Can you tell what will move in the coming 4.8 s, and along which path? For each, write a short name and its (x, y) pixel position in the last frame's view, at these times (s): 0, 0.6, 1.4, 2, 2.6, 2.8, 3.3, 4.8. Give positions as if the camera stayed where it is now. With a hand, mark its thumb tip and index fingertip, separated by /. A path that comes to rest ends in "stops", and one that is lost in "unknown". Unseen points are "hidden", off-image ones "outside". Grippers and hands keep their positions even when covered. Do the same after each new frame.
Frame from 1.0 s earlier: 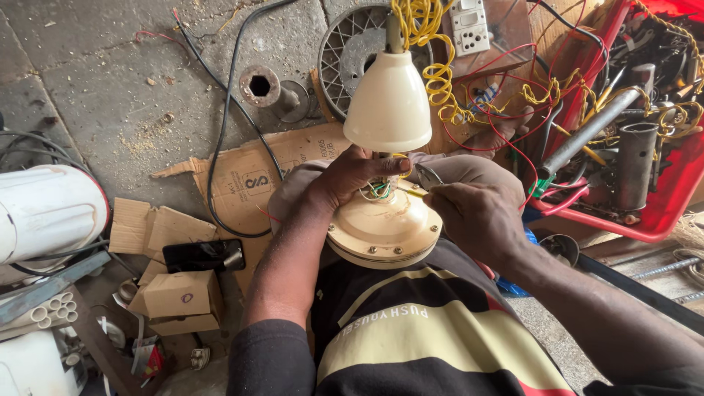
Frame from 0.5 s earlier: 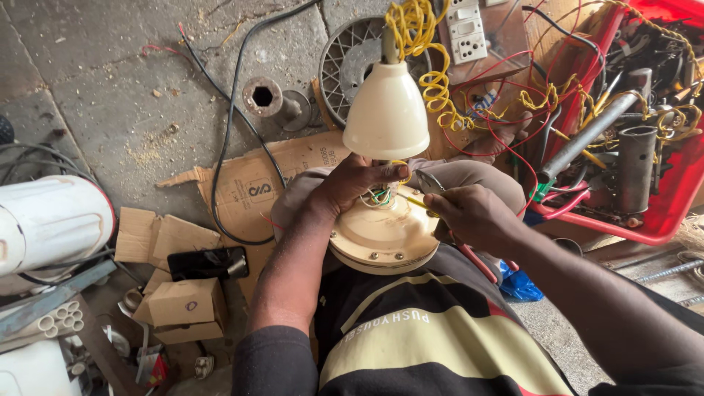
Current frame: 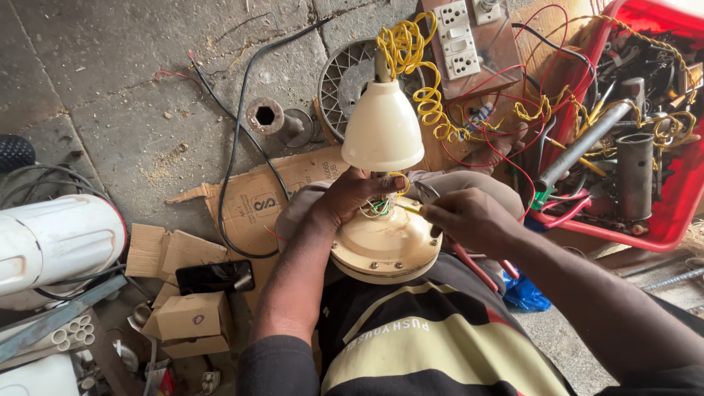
cream ceiling fan motor with downrod: (385, 239) (382, 231) (381, 230) (382, 232) (380, 218) (377, 218) (379, 221) (372, 92)
cream cone-shaped fan canopy: (383, 129) (383, 129) (383, 129) (383, 129) (383, 129) (382, 122) (380, 184) hidden
yellow screwdriver: (414, 209) (415, 205) (416, 205) (410, 201) (469, 129) hidden hidden hidden
left hand: (400, 184)/(407, 160) (400, 176)/(404, 158) (400, 175)/(401, 164) (401, 177)/(404, 162) (401, 163)/(410, 155) (376, 157)/(386, 141) (392, 96)/(387, 90) (450, 23)/(424, 4)
right hand: (427, 220)/(431, 222) (423, 209)/(428, 210) (420, 213)/(421, 204) (422, 213)/(429, 207) (448, 145)/(444, 140) (387, 85)/(390, 83) (373, 169)/(389, 148) (416, 162)/(412, 155)

